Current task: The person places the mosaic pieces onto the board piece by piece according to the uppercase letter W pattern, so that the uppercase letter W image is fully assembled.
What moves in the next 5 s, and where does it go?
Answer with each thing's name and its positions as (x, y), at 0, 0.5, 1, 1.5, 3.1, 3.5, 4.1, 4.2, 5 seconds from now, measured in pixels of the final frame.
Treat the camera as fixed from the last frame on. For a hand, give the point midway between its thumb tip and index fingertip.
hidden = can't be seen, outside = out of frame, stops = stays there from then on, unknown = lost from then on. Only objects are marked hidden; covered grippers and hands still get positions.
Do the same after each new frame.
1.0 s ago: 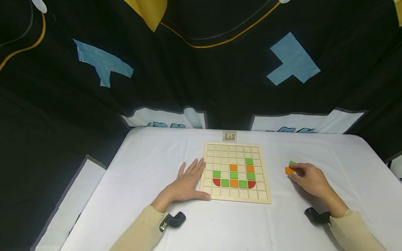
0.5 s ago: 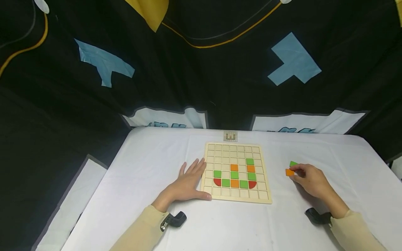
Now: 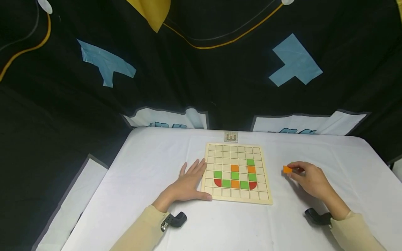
orange square tile: (287, 169) (274, 165) (259, 163) (245, 164) (219, 164) stops
right hand: (283, 171) (269, 165) (254, 164) (239, 165) (214, 165) (214, 166) (214, 165) (214, 165) (229, 159)

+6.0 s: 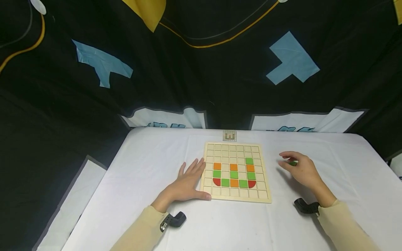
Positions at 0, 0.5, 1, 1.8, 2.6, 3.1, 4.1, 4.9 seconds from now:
green square tile: (293, 164) (293, 162) (294, 164) (293, 164) (286, 159) (274, 158) (245, 156) (226, 156)
right hand: (274, 158) (284, 160) (288, 163) (288, 165) (280, 160) (269, 157) (240, 156) (221, 156)

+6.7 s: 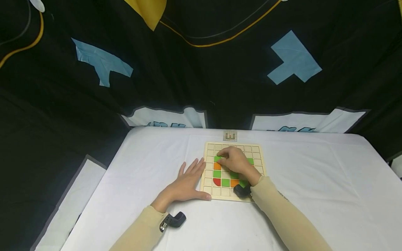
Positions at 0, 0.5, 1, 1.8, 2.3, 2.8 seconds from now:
right hand: (212, 157) (214, 157) (228, 152) (294, 148) (316, 140) (313, 140)

